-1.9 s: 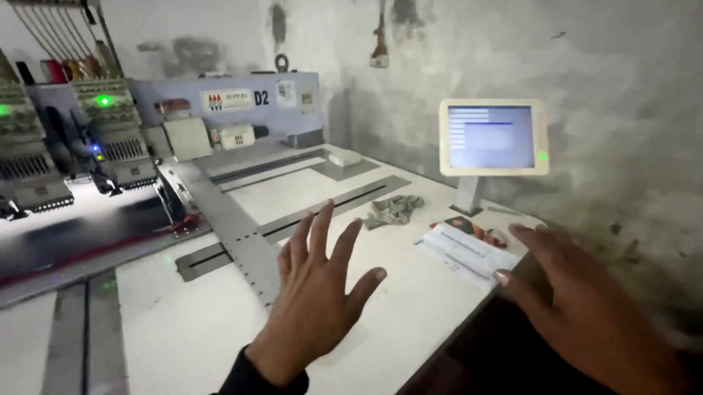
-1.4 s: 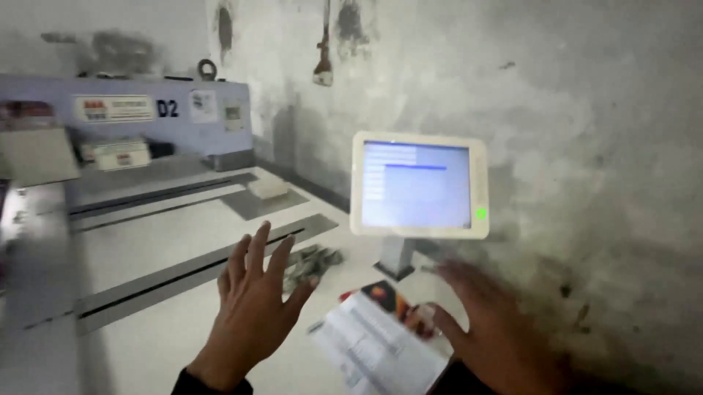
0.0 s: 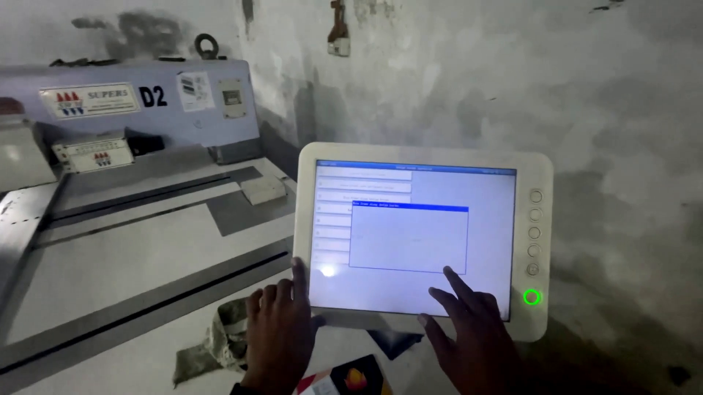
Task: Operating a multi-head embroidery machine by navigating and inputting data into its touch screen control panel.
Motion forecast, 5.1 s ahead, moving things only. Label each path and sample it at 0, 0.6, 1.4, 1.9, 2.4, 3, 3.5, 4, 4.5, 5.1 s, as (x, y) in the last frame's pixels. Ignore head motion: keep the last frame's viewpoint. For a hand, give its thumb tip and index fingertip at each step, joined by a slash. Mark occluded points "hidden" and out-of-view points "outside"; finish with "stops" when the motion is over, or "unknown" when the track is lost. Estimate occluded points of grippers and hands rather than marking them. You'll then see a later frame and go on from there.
left hand: (324, 322)/(295, 259) (322, 322)/(294, 259) (322, 322)/(294, 259) (320, 323)/(295, 260) (319, 321)/(294, 260) (316, 319)/(293, 260) (319, 322)/(294, 260) (315, 317)/(294, 260) (319, 318)/(298, 244) (326, 319)/(290, 234)
right hand: (421, 320)/(430, 291) (423, 319)/(431, 291) (424, 322)/(433, 295) (424, 322)/(430, 299) (423, 322)/(430, 300) (426, 324)/(430, 301) (427, 320)/(433, 295) (427, 325)/(433, 299) (415, 328)/(419, 305) (422, 337)/(425, 312)

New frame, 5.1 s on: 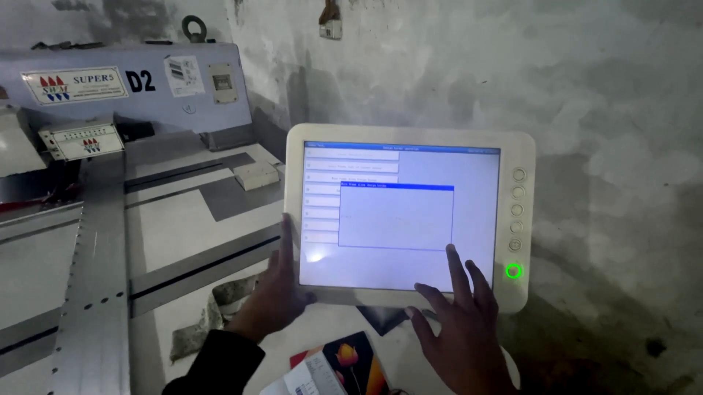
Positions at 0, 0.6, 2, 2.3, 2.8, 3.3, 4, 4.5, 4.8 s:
left hand: (319, 299)/(283, 217) (321, 304)/(289, 222) (296, 289)/(288, 227) (309, 300)/(288, 227) (299, 296)/(287, 227) (302, 300)/(289, 228) (315, 307)/(290, 228) (315, 305)/(289, 228) (307, 303)/(290, 228)
right hand: (412, 314)/(415, 291) (423, 309)/(426, 287) (425, 298)/(427, 275) (425, 298)/(425, 277) (422, 299)/(423, 279) (420, 295)/(423, 274) (432, 297)/(436, 303) (467, 314)/(469, 325) (468, 302)/(470, 314)

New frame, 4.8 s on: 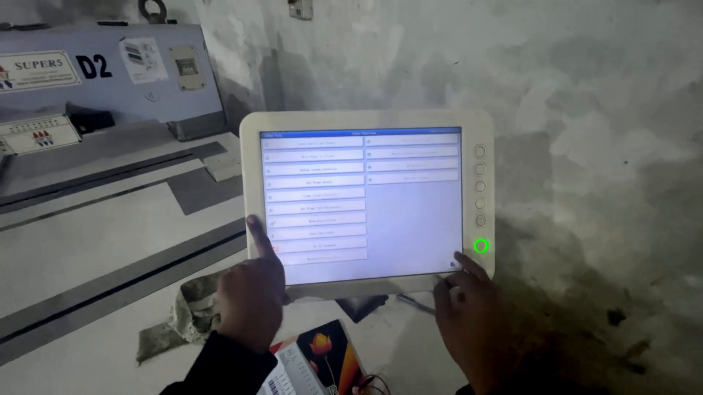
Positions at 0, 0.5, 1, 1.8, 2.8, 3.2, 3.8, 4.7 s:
left hand: (275, 296)/(253, 220) (272, 300)/(251, 221) (261, 284)/(251, 222) (259, 288)/(253, 225) (262, 288)/(252, 225) (261, 286)/(251, 224) (266, 290)/(255, 224) (275, 290)/(256, 220)
right hand: (437, 287)/(439, 298) (428, 261)/(436, 276) (375, 233)/(385, 240) (415, 199)/(424, 212) (407, 209)/(426, 228) (418, 212)/(433, 230) (438, 281)/(451, 305) (445, 289)/(452, 317)

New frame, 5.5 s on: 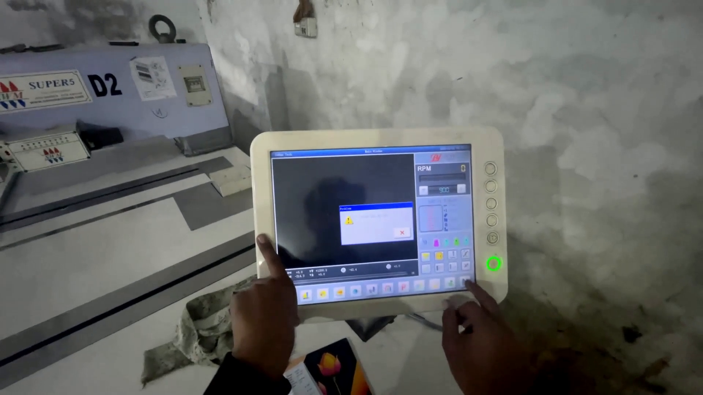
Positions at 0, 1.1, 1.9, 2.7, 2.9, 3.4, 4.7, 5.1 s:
left hand: (274, 308)/(263, 238) (292, 321)/(266, 239) (288, 320)/(265, 240) (296, 327)/(264, 241) (296, 328)/(266, 241) (296, 326)/(267, 241) (289, 310)/(267, 240) (293, 304)/(265, 241)
right hand: (448, 305)/(457, 329) (428, 305)/(434, 313) (394, 280)/(405, 252) (433, 330)/(443, 350) (432, 331)/(444, 349) (433, 334)/(442, 353) (399, 304)/(410, 316) (331, 247)/(337, 251)

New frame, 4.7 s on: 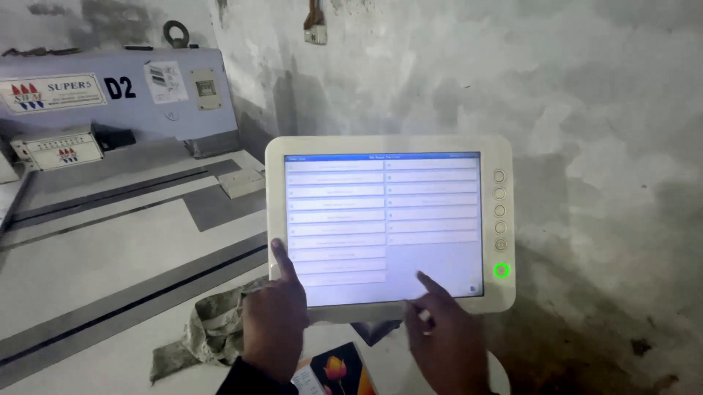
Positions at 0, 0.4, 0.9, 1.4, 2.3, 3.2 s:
left hand: (296, 311)/(276, 242) (300, 305)/(275, 243) (287, 299)/(276, 243) (298, 311)/(276, 242) (269, 311)/(262, 243) (264, 305)/(260, 242)
right hand: (405, 306)/(415, 319) (340, 249)/(346, 254) (334, 224)/(338, 230) (381, 256)/(386, 228) (500, 241)/(494, 198) (502, 230)/(495, 196)

